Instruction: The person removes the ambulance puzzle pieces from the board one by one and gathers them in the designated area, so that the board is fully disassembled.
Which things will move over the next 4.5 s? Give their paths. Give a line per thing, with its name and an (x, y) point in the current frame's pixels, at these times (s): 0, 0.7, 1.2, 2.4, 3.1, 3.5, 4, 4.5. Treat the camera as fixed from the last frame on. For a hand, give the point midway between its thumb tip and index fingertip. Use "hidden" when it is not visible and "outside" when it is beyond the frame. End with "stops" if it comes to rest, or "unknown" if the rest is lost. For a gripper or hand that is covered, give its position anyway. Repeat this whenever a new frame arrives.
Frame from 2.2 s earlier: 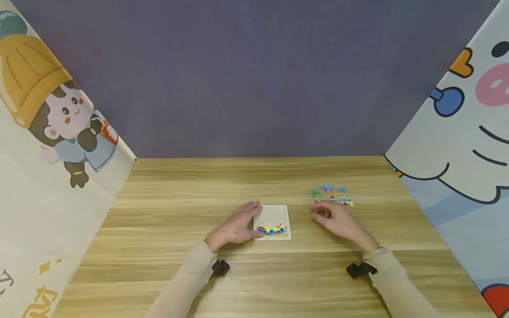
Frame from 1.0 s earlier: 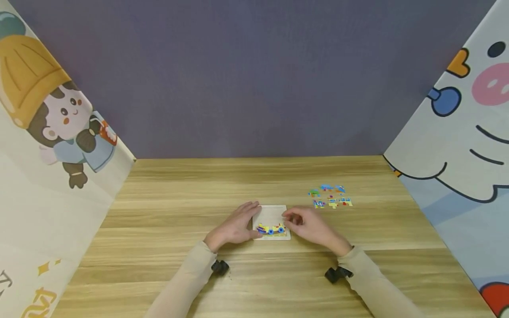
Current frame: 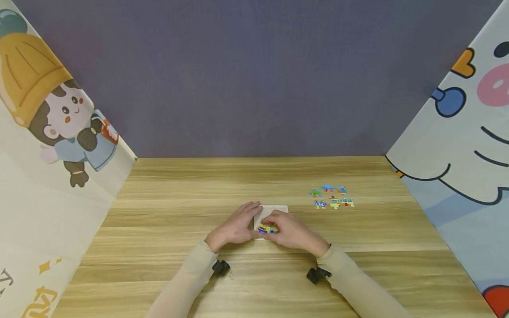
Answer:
yellow puzzle piece with blue stripe: (262, 230) (263, 228) (262, 229) (275, 224) (292, 220) (300, 219) (310, 218) (320, 217)
right hand: (264, 233) (263, 234) (266, 230) (278, 224) (295, 219) (304, 218) (315, 217) (326, 216)

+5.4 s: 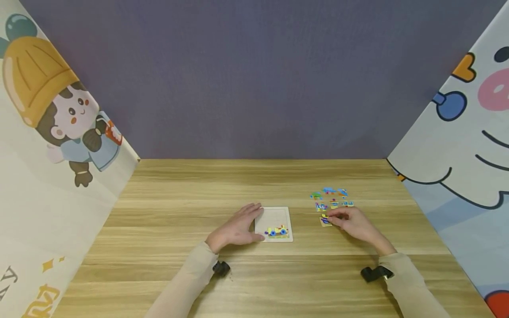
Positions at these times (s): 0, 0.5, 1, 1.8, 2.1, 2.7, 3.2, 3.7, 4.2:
right hand: (330, 219) (330, 219) (327, 219) (307, 227) (297, 229) (278, 231) (276, 234) stops

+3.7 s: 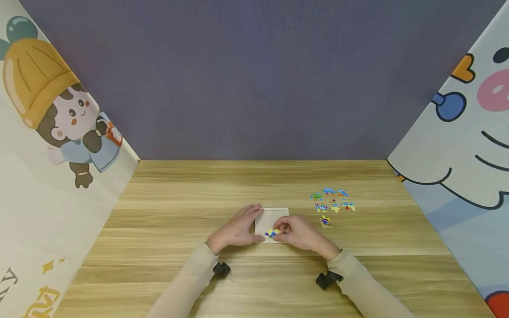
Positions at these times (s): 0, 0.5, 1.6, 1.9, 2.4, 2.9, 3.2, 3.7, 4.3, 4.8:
yellow puzzle piece with wheel and tabs: (273, 233) (272, 233) (272, 233) (273, 233) (279, 233) (290, 231) (295, 228) (302, 225) (313, 222) (323, 218)
right hand: (276, 237) (276, 236) (275, 237) (277, 239) (284, 237) (294, 235) (299, 234) (307, 229) (317, 226) (329, 222)

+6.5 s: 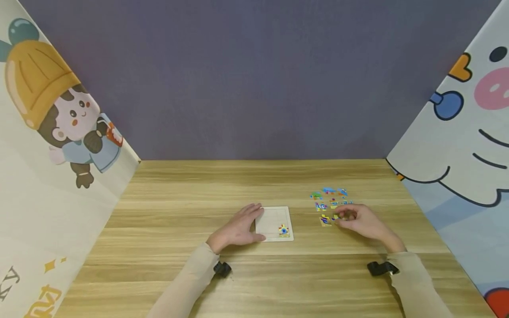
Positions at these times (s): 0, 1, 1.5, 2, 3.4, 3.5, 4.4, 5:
yellow corner puzzle piece with wheel: (284, 231) (284, 231) (284, 231) (284, 231) (288, 229) (289, 229) (310, 224) (326, 220)
right hand: (338, 219) (308, 228) (295, 230) (285, 230) (290, 234) (291, 234) (313, 227) (328, 222)

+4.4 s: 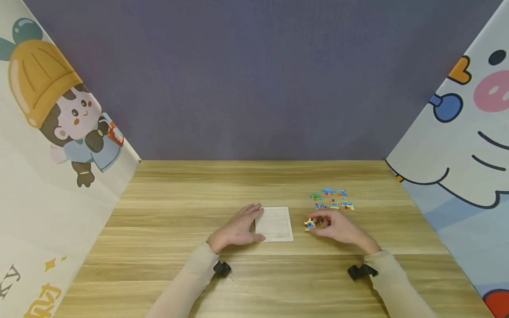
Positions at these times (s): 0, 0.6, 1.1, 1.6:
yellow corner puzzle piece with wheel: (309, 224) (325, 221) (344, 216) hidden
right hand: (312, 228) (328, 222) (348, 218) unknown

